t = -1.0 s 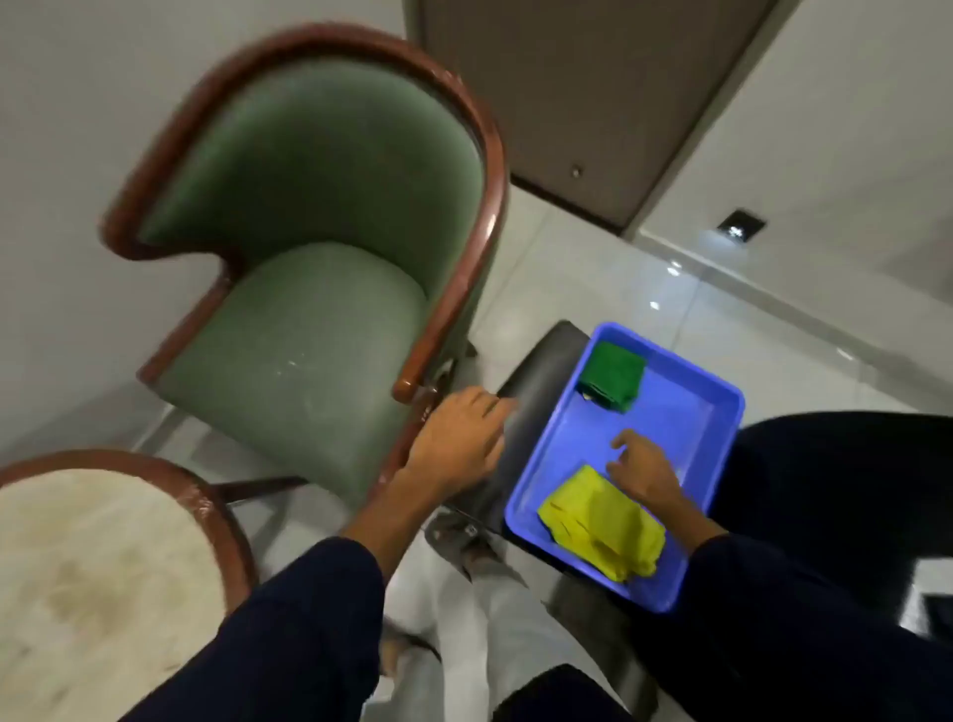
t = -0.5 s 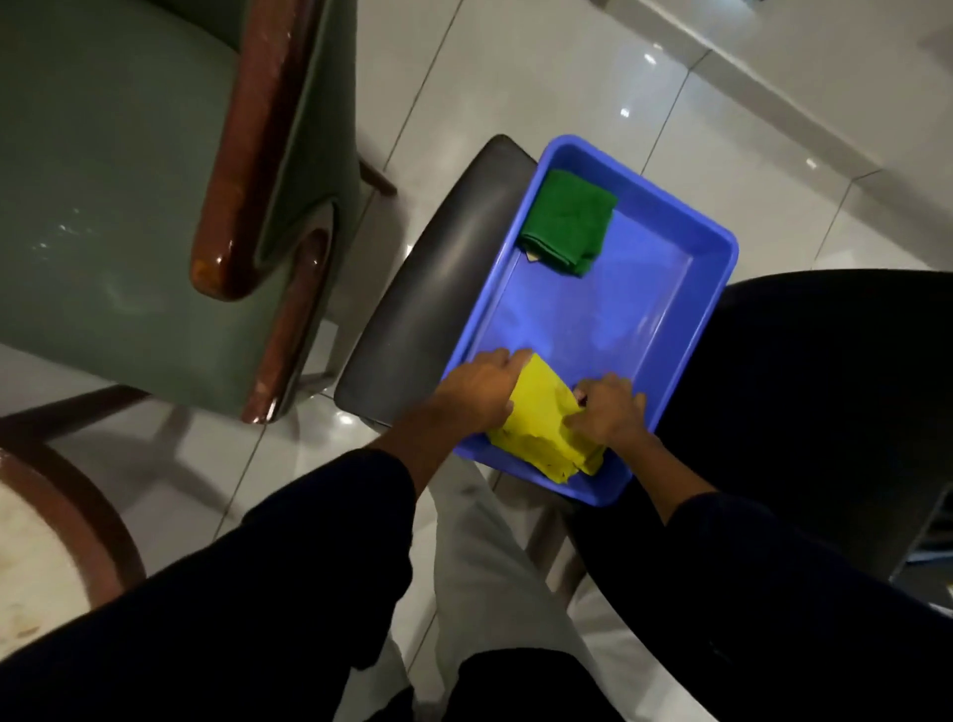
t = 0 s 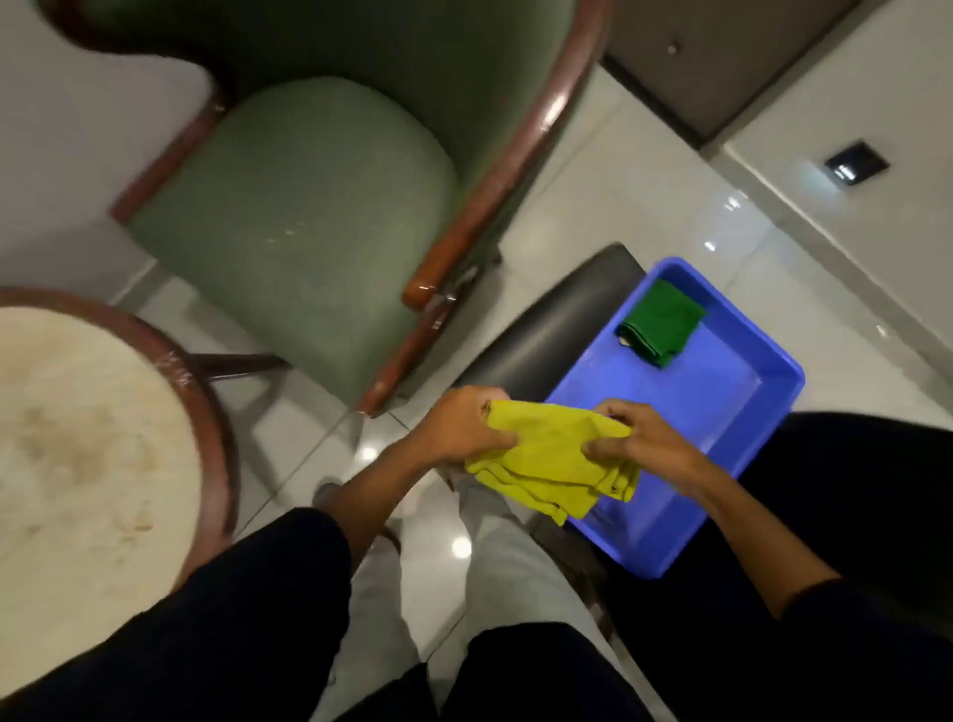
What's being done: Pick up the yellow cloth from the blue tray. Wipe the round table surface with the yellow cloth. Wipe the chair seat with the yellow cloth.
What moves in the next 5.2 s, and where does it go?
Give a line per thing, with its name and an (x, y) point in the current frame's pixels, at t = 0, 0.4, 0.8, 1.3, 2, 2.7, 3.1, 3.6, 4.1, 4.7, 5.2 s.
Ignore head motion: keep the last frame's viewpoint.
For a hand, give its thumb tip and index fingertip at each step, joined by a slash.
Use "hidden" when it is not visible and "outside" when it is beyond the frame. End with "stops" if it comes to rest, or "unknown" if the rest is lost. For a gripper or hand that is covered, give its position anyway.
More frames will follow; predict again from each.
yellow cloth: (549, 457) (253, 485) (149, 467) (132, 377) (116, 431) (186, 321) (362, 253) (224, 204) (378, 277) (211, 239) (333, 326)
left hand: (518, 440)/(512, 423) (222, 481)/(191, 447) (69, 479)/(29, 454) (47, 464)/(6, 450) (7, 475)/outside (158, 366)/(151, 344) (190, 329)/(171, 307) (186, 327)/(172, 309) (183, 323)/(169, 306) (181, 326)/(170, 309) (295, 319)/(286, 311)
right hand: (583, 451)/(591, 430) (281, 449)/(294, 403) (150, 459)/(202, 414) (106, 362)/(147, 324) (113, 478)/(73, 456) (220, 281)/(198, 297) (341, 258)/(363, 229) (204, 228)/(209, 193) (358, 293)/(375, 268) (206, 288)/(190, 254) (361, 343)/(397, 306)

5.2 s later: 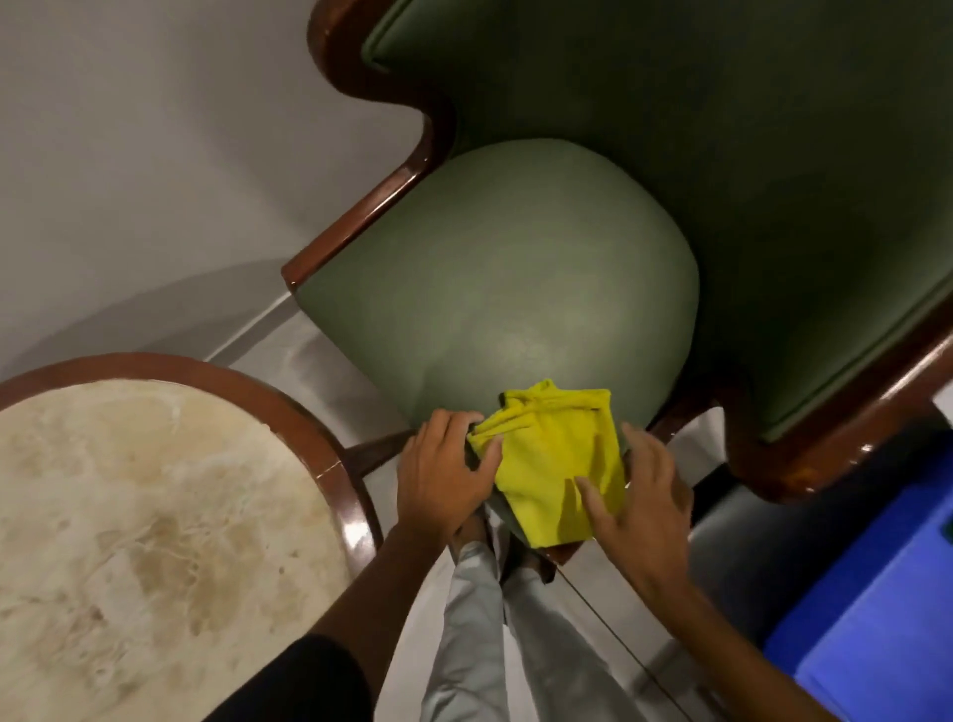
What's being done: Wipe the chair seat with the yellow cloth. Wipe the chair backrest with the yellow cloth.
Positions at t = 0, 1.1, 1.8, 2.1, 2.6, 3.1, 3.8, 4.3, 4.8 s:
yellow cloth: (551, 459) outside outside outside outside outside outside outside outside
left hand: (498, 441)/(480, 424) (820, 218)/(796, 181) outside outside outside outside outside outside outside
right hand: (573, 478)/(621, 431) outside outside outside outside (906, 71)/outside outside outside (898, 141)/(901, 38)

